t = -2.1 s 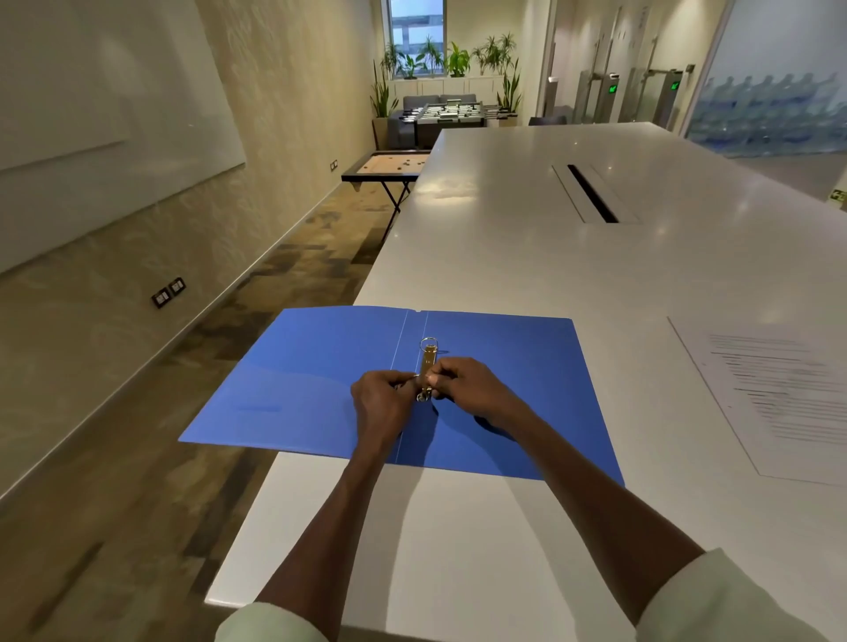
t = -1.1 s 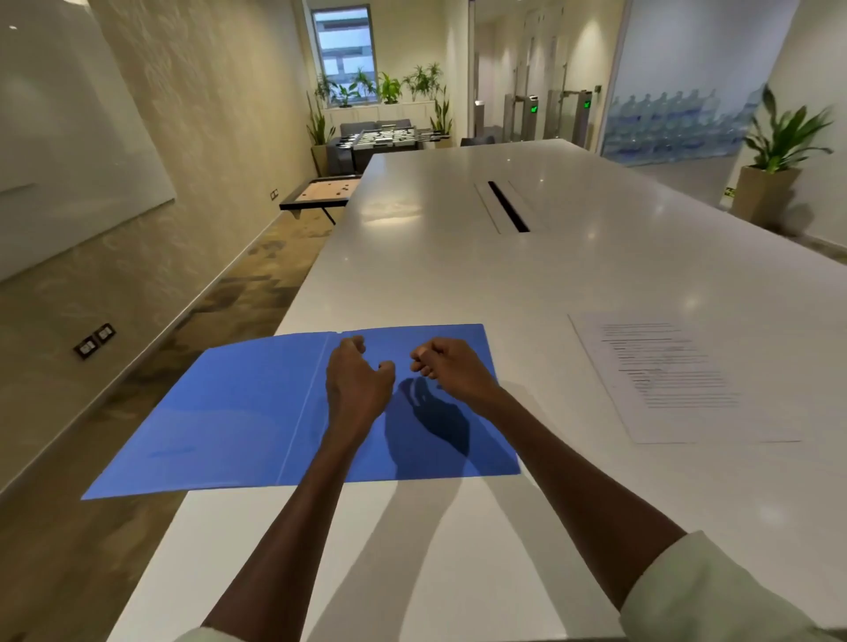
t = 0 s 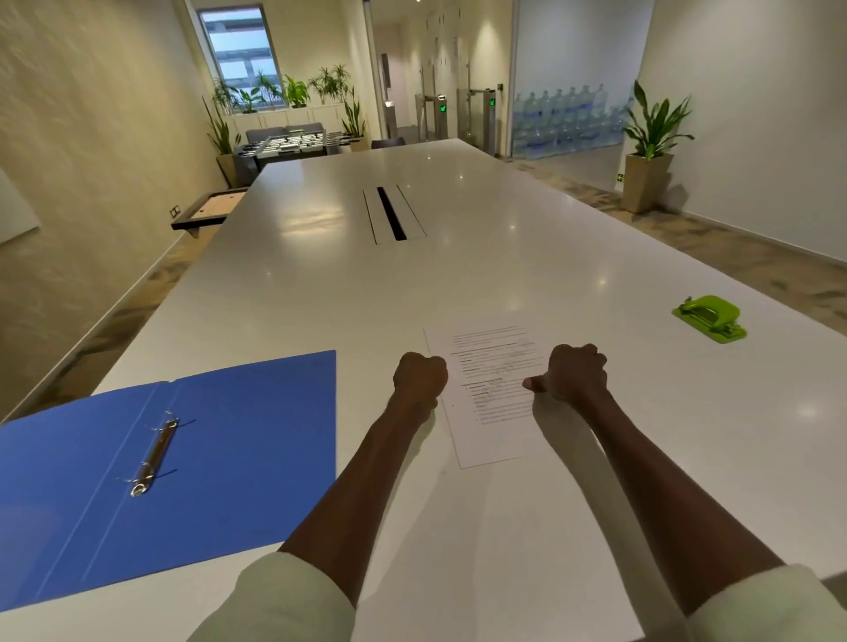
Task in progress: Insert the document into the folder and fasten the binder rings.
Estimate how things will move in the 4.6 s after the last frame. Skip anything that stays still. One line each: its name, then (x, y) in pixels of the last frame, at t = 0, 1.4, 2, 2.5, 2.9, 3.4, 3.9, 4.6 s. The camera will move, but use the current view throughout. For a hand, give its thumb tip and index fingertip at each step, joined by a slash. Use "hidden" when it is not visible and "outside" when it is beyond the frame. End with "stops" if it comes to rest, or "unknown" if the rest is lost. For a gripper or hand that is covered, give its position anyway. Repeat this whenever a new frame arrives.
stack of printed sheets: (492, 387) (488, 258) (441, 302) (307, 339) (212, 400) (207, 426) stops
left hand: (436, 376)/(437, 374) (419, 291)/(414, 288) (377, 348)/(376, 346) (246, 377)/(253, 370) (149, 398)/(135, 413) (157, 409)/(139, 436) (157, 407)/(158, 419) (145, 455)/(147, 458)
right hand: (524, 383)/(562, 371) (519, 290)/(529, 272) (468, 355)/(482, 333) (345, 349)/(348, 333) (249, 404)/(251, 381) (236, 423)/(246, 402) (242, 422)/(254, 402) (249, 423)/(263, 404)

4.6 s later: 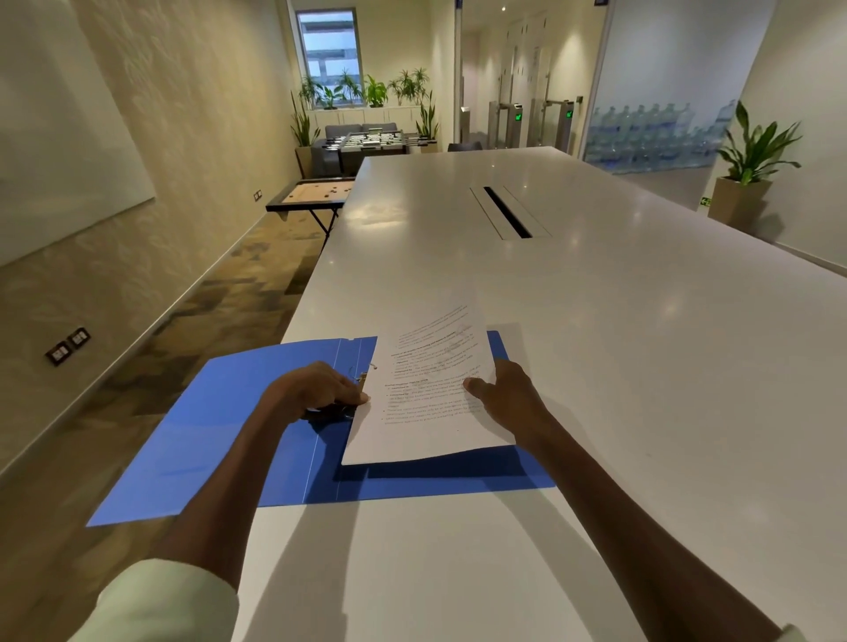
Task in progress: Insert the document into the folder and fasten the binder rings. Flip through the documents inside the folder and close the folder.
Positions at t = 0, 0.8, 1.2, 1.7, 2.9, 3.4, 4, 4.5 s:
blue ring binder: (328, 426) (328, 426) (328, 426) (341, 417) (353, 423) stops
stack of printed sheets: (429, 381) (428, 402) (428, 403) (428, 403) (432, 402) (430, 400) (417, 392) (421, 389)
left hand: (365, 397)/(359, 400) (369, 404)/(350, 407) (340, 401)/(342, 414) (341, 401)/(349, 415) (372, 446)/(356, 427) (376, 442)/(370, 435) (447, 383)/(445, 391) (443, 390)/(426, 393)
right hand: (469, 380)/(472, 366) (481, 400)/(499, 400) (412, 391)/(402, 390) (394, 432)/(378, 403) (425, 412)/(423, 389) (492, 416)/(500, 420) (436, 417)/(440, 391) (444, 407)/(447, 400)

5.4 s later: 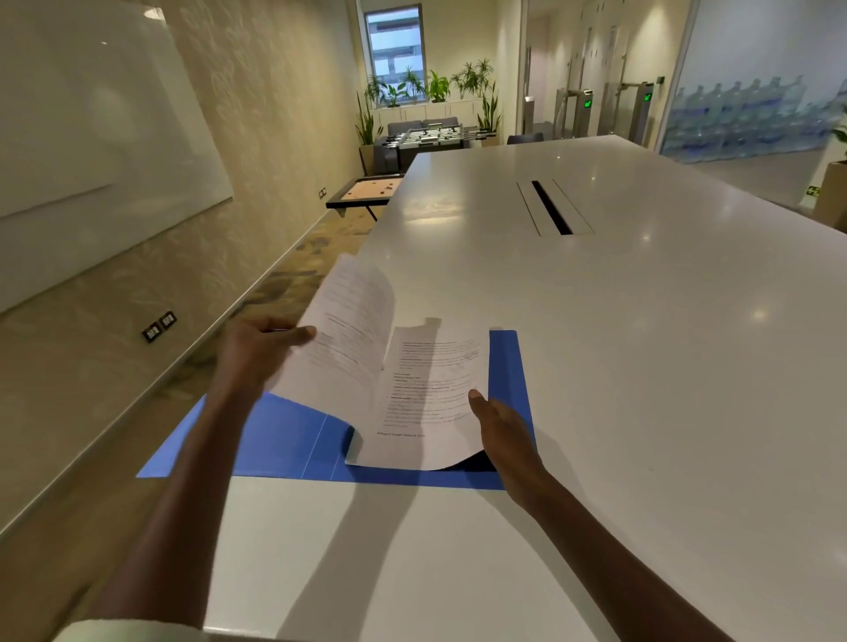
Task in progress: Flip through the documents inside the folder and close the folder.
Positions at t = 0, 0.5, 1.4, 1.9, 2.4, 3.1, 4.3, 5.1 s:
stack of printed sheets: (404, 384) (389, 394) (383, 397) (389, 395) (390, 392) (383, 397) (390, 394) (378, 396)
left hand: (317, 333)/(308, 326) (253, 380)/(230, 385) (439, 387)/(429, 386) (436, 374)/(427, 377) (286, 332)/(280, 329) (377, 356)/(370, 361) (376, 343)/(373, 340) (241, 388)/(229, 396)
right hand: (476, 393)/(470, 411) (473, 393)/(463, 404) (450, 409)/(454, 384) (465, 395)/(460, 384) (465, 398)/(459, 384) (456, 398)/(458, 369) (469, 396)/(458, 384) (461, 402)/(460, 380)

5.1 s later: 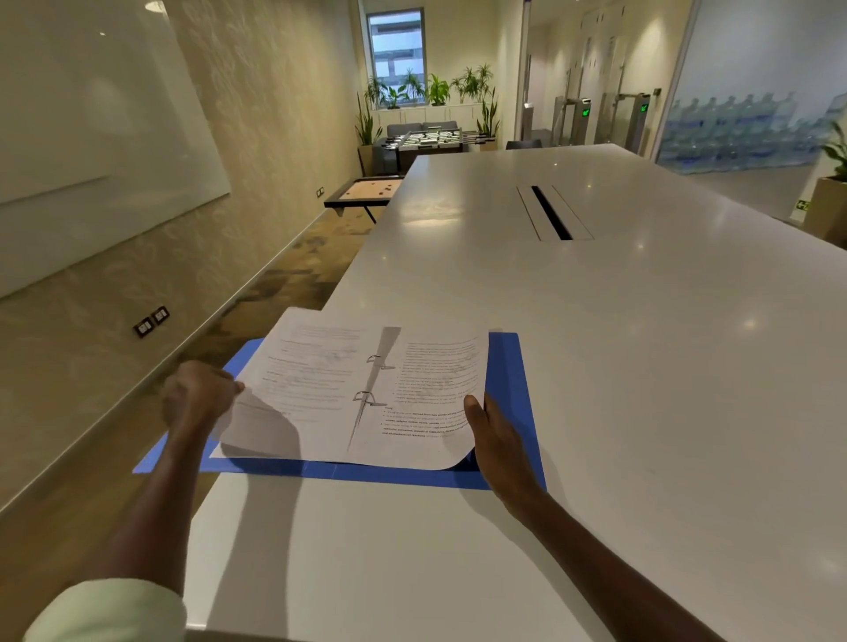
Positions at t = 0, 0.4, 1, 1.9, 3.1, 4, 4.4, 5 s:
stack of printed sheets: (381, 394) (382, 396) (365, 396) (379, 395) (374, 396) (347, 396) (319, 373) (304, 395)
left hand: (241, 385)/(228, 392) (294, 372)/(281, 380) (443, 387)/(440, 390) (405, 359)/(400, 360) (341, 353)/(328, 353) (413, 373)/(396, 369) (294, 346)/(287, 345) (260, 388)/(223, 405)
right hand: (466, 402)/(465, 380) (465, 403)/(463, 379) (434, 419)/(450, 384) (449, 408)/(457, 382) (433, 423)/(452, 383) (426, 429)/(455, 395) (425, 432)/(456, 393) (428, 421)/(459, 392)

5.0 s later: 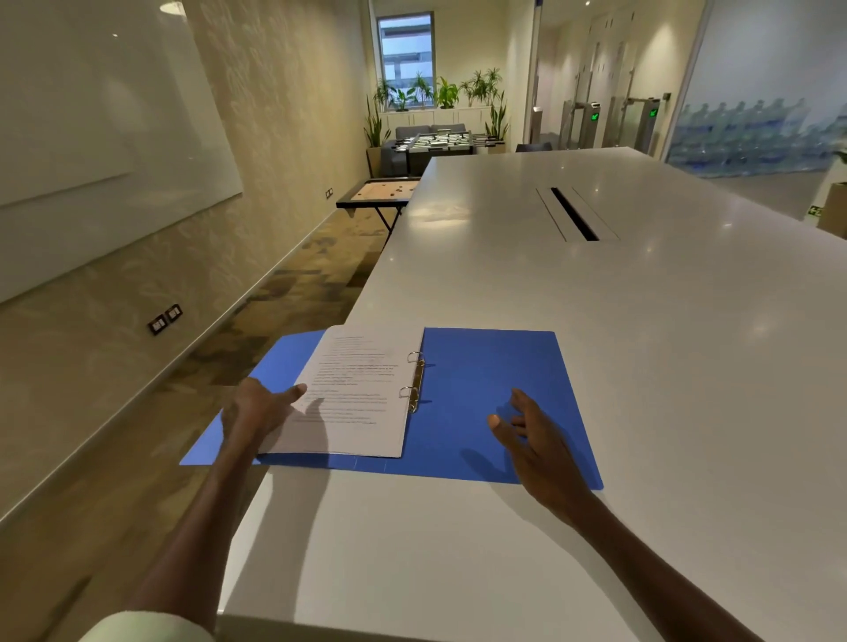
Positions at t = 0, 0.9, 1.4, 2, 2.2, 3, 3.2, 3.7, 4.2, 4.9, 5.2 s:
blue ring binder: (404, 400) (404, 400) (404, 400) (404, 400) (404, 400) (404, 400) (404, 400) (395, 402) (409, 384) (488, 375) (477, 393)
stack of printed sheets: (347, 390) (354, 388) (352, 359) (449, 381) (474, 390) (476, 391) (476, 391) (476, 391) (476, 391) (476, 391) hidden
left hand: (305, 383)/(267, 399) (342, 388)/(299, 401) (321, 332)/(317, 347) (478, 354)/(468, 362) (499, 366)/(489, 392) (393, 371)/(367, 361) (323, 384)/(263, 393) (257, 389)/(199, 420) (296, 302)/(206, 310) (471, 341)/(473, 343) (496, 396)/(490, 388)
right hand: (488, 416)/(509, 388) (496, 418)/(514, 388) (497, 415)/(513, 388) (509, 402)/(520, 387) (539, 393)/(532, 385) (517, 421)/(540, 404) (516, 423)/(543, 402) (512, 428)/(544, 404) (513, 427)/(545, 404) (645, 378)/(635, 359) (557, 412)/(559, 387)

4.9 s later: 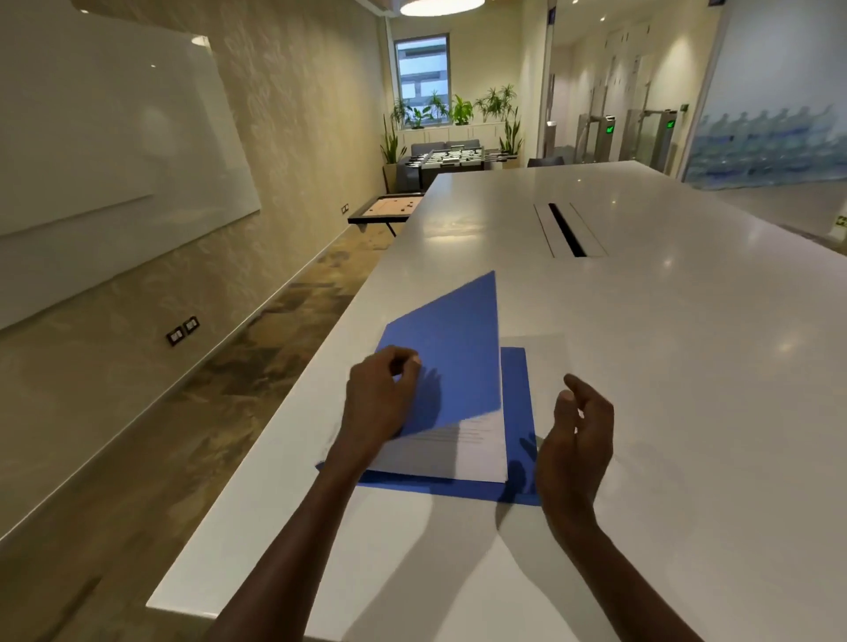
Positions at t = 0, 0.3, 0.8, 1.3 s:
blue ring binder: (434, 390) (435, 408) stops
left hand: (414, 358)/(418, 360) (448, 411)/(445, 403) (450, 429)/(443, 400) (455, 429)/(444, 396)
right hand: (571, 397)/(567, 377) (497, 427)/(506, 403) (488, 454)/(503, 420) (486, 452)/(501, 422)

